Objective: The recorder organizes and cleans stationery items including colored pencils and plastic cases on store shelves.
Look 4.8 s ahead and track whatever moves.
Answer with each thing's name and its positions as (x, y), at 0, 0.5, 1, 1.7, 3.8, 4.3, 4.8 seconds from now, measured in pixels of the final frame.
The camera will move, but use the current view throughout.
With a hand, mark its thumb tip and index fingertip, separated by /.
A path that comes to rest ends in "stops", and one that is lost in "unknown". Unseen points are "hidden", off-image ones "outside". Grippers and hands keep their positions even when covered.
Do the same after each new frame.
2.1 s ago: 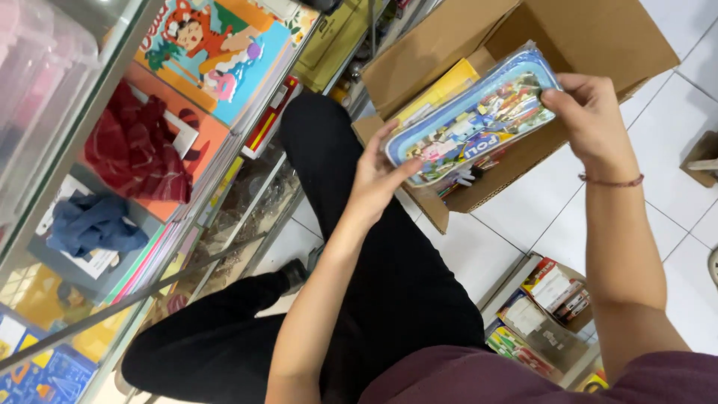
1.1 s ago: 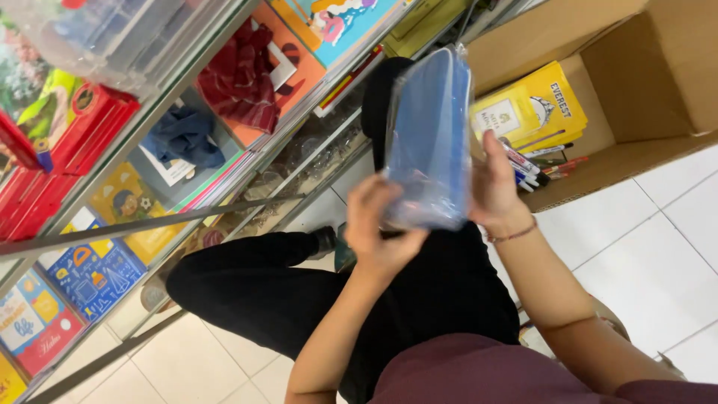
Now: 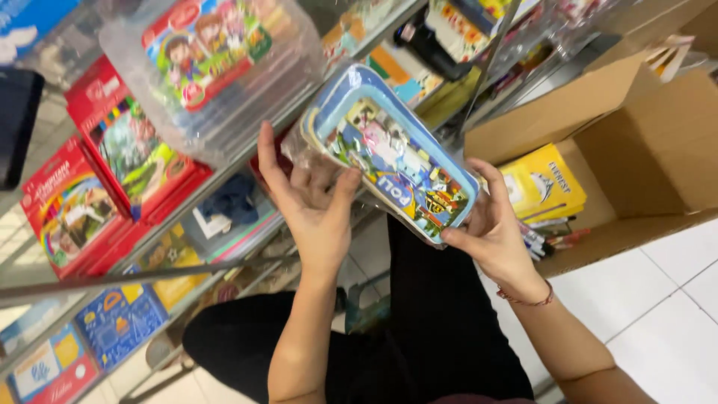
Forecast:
blue Poli pencil case: (390, 155) outside outside outside hidden hidden hidden
bunch of white markers: (532, 240) (532, 240) (532, 240) (532, 240) (532, 240) (502, 223) (507, 199)
left hand: (355, 171)/(270, 124) outside (393, 22)/outside (383, 38)/outside unknown
right hand: (440, 237)/(463, 162) (523, 42)/outside outside outside unknown

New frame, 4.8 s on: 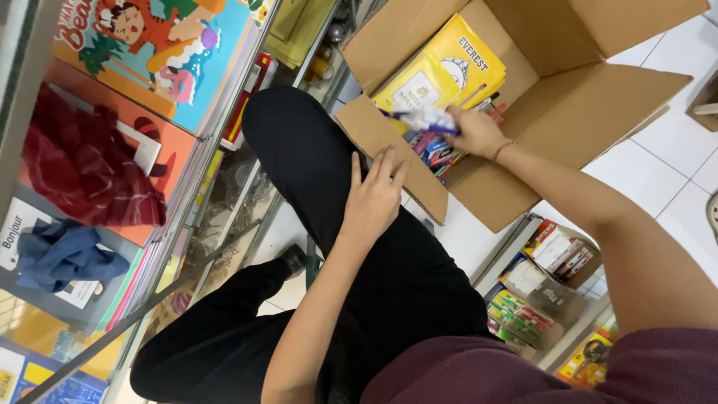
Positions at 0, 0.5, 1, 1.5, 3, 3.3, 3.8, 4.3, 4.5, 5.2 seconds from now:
bunch of white markers: (427, 120) (462, 88) (475, 85) (497, 50) stops
blue and white cookie-print box: hidden hidden hidden hidden (401, 123) (285, 262) outside outside outside outside
pink plastic crayon case: (432, 147) (432, 147) (441, 127) (448, 110) hidden (423, 128) (423, 128) hidden hidden hidden
left hand: (394, 188)/(403, 160) (428, 147)/(427, 128) (438, 137)/(438, 133) (438, 119)/(438, 86) (378, 147)/(371, 115) (312, 289)/(276, 254) outside outside outside outside
right hand: (449, 141)/(450, 114) (465, 115)/(474, 87) (458, 123)/(461, 106) (459, 155)/(455, 133) (426, 122)/(409, 122) (336, 241)/(317, 221) outside outside outside outside

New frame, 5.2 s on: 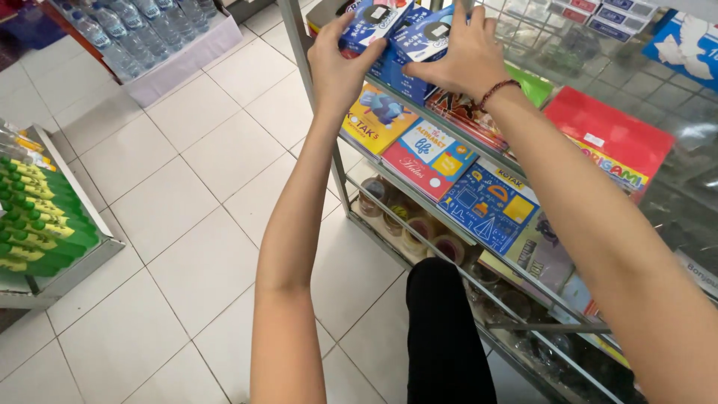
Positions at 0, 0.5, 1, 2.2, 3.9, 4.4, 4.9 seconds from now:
blue and white cookie-print box: (374, 20) (382, 32) (391, 35) (477, 24) hidden hidden hidden
left hand: (380, 41)/(350, 12) (371, 56)/(362, 24) (374, 55)/(373, 28) (534, 331)/(556, 311) (445, 55)/(422, 53) outside outside
right hand: (409, 76)/outside (428, 91)/(445, 7) (424, 94)/(446, 13) (529, 339)/(562, 292) outside outside outside

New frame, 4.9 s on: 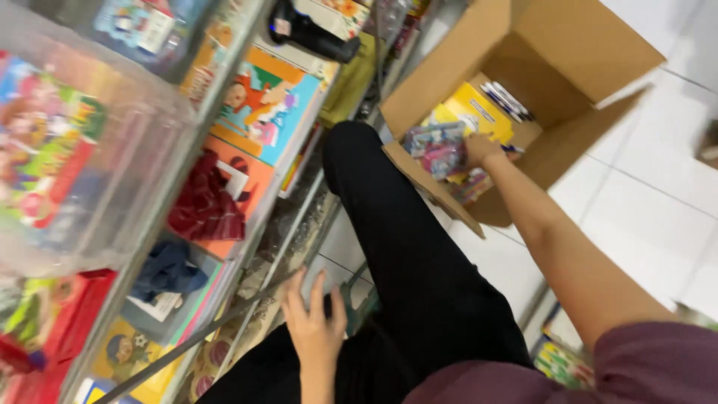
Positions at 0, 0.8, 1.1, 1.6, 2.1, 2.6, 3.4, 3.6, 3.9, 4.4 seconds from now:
pink plastic crayon case: (445, 158) (490, 103) (488, 133) (375, 210) (378, 246) (356, 238) (379, 280) (366, 312) (276, 324) (321, 264)
blue cloth: (166, 272) (158, 265) (154, 263) (335, 239) (341, 338) (384, 281) (273, 327) (268, 337) (249, 327) (365, 324)
left hand: (333, 286)/(322, 270) (171, 255)/(123, 269) (154, 257)/(131, 259) (397, 268)/(326, 230) (382, 338)/(334, 324) (419, 313)/(402, 274) (307, 342)/(280, 303) (294, 385)/(251, 296) (303, 350)/(244, 282) (390, 336)/(379, 309)
right hand: (462, 171)/(467, 146) (493, 117)/(485, 104) (500, 154)/(466, 108) (402, 227)/(359, 222) (432, 219)/(346, 202) (411, 217)/(343, 209) (402, 298)/(352, 269) (383, 296)/(338, 264) (330, 327)/(296, 263) (383, 232)/(289, 212)

